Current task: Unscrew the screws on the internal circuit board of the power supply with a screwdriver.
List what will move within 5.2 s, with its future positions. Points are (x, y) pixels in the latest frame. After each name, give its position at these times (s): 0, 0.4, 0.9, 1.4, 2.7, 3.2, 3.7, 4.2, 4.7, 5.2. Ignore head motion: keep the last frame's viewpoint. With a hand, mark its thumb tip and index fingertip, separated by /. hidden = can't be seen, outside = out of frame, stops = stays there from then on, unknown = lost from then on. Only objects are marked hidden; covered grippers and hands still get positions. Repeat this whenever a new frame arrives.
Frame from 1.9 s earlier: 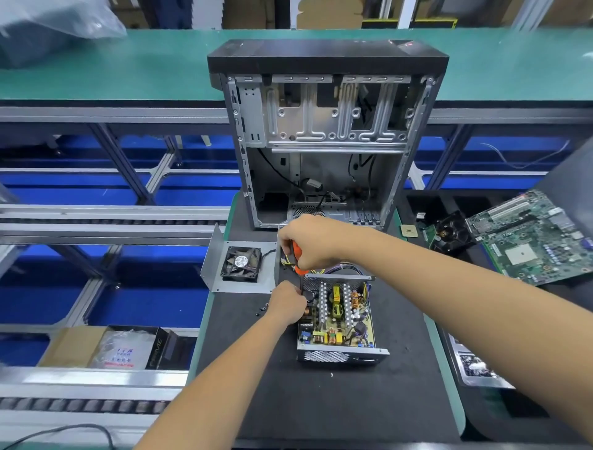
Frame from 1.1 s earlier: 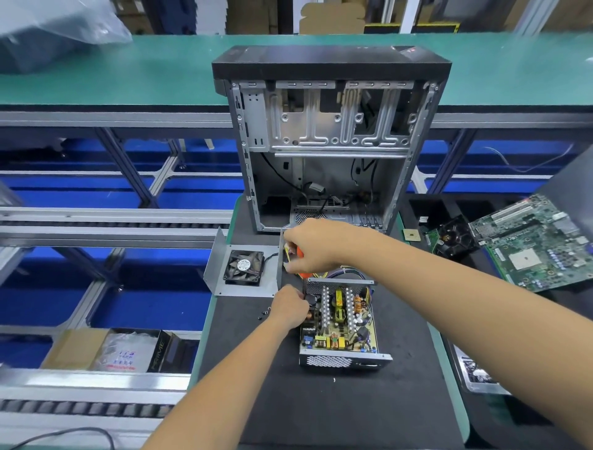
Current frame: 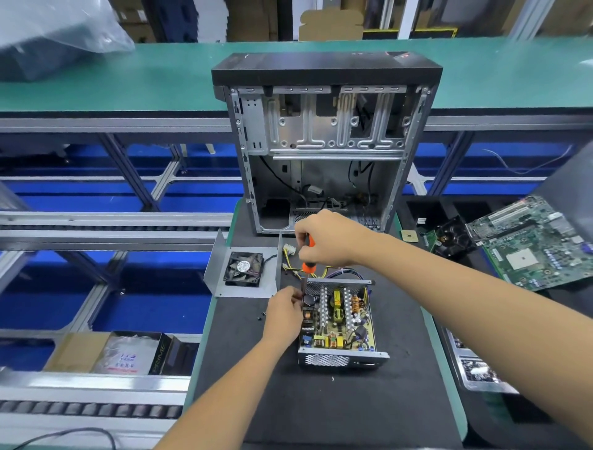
orange-handled screwdriver: (309, 261) (307, 264) (303, 261) (302, 281) (289, 311) (300, 309) (299, 296) (296, 302) (298, 306) (300, 305)
left hand: (294, 298)/(302, 295) (297, 299)/(300, 300) (275, 305)/(285, 307) (263, 313)/(268, 316) (292, 347)/(296, 349) (294, 348)/(300, 346) (299, 344)/(298, 341) (302, 344)/(299, 342) (301, 341)/(301, 340) (296, 342)/(300, 341)
right hand: (304, 250)/(307, 248) (300, 250)/(303, 249) (295, 245)/(298, 244) (288, 266)/(293, 265) (284, 317)/(291, 309) (289, 322)/(295, 309) (290, 304)/(294, 292) (286, 314)/(294, 302) (290, 314)/(301, 302) (294, 311)/(310, 295)

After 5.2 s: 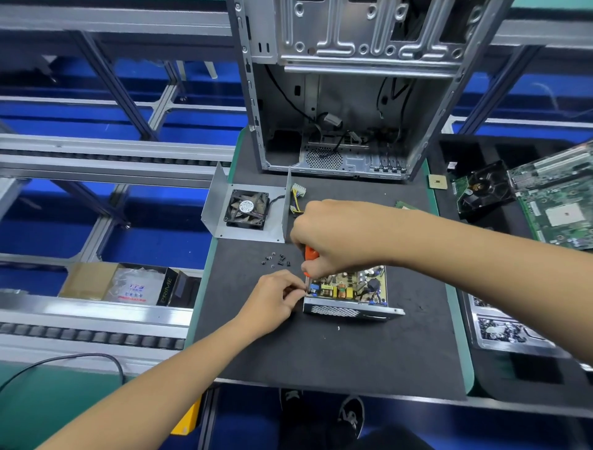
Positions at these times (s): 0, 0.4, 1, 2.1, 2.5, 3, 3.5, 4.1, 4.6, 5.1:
orange-handled screwdriver: (310, 256) (309, 259) (309, 270) (313, 279) (307, 280) (304, 278) (303, 274) (304, 271) (304, 273) (315, 272)
left hand: (302, 290)/(306, 289) (304, 293)/(308, 291) (307, 291)/(306, 293) (306, 292)/(309, 292) (298, 294)/(309, 303) (297, 296)/(306, 294) stops
right hand: (303, 262)/(324, 246) (303, 263)/(320, 249) (314, 265)/(306, 269) (291, 256)/(300, 249) (282, 282)/(292, 260) (305, 279)/(284, 269) (303, 272)/(292, 256) (299, 271)/(289, 253) (308, 262)/(291, 257) (282, 245)/(297, 230)

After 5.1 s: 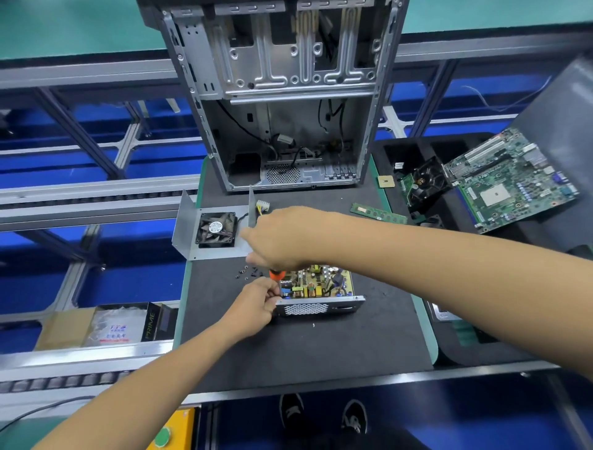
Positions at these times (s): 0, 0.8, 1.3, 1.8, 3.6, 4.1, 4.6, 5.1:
right hand: (243, 254)/(257, 240) (261, 258)/(259, 249) (256, 254)/(264, 247) (248, 259)/(276, 254) (265, 256)/(269, 244) unknown

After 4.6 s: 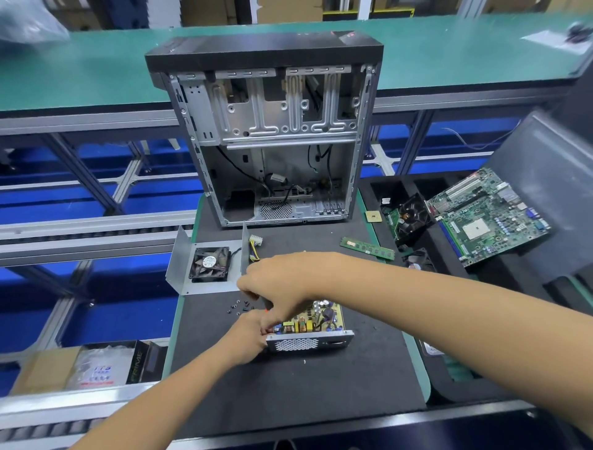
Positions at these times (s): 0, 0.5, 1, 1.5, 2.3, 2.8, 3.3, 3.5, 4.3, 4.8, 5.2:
right hand: (253, 307)/(255, 291) (269, 298)/(253, 297) (259, 296)/(259, 283) (234, 300)/(262, 290) (256, 288)/(257, 281) (268, 296)/(272, 281) (267, 295)/(271, 281) (267, 293)/(275, 281) (259, 293)/(270, 282) (257, 291)/(270, 278) (249, 299)/(262, 287)

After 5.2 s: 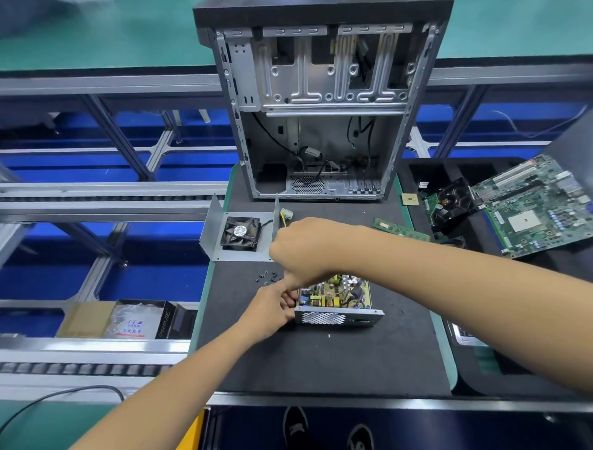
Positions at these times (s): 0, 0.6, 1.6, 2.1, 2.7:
orange-handled screwdriver: hidden hidden (291, 278) (280, 255) (298, 253)
left hand: (288, 311)/(297, 302) (289, 310)/(296, 304) (296, 302)/(293, 305) (257, 269)/(261, 272) (258, 275)/(261, 279)
right hand: (283, 269)/(298, 257) (280, 272)/(294, 260) (280, 260)/(295, 249) (280, 232)/(291, 225) (298, 233)/(309, 231)

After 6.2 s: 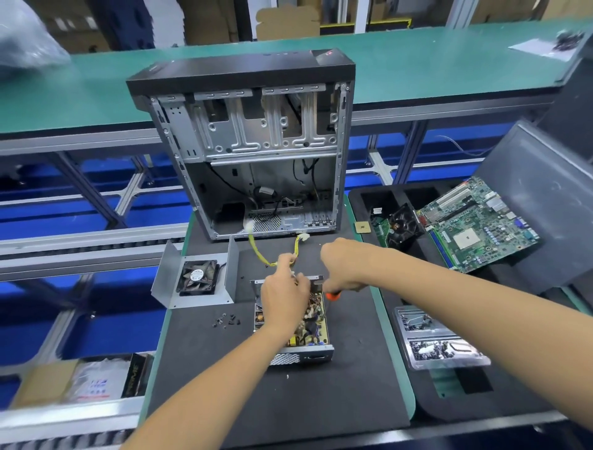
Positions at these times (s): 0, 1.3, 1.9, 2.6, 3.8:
orange-handled screwdriver: (332, 294) (326, 268) (316, 272) (319, 270) (323, 268)
left hand: (298, 274)/(295, 259) (301, 301)/(301, 301) stops
right hand: (339, 280)/(347, 274) (326, 255)/(334, 245) (313, 268)/(316, 258) (318, 265)/(317, 263) (316, 251)/(321, 255)

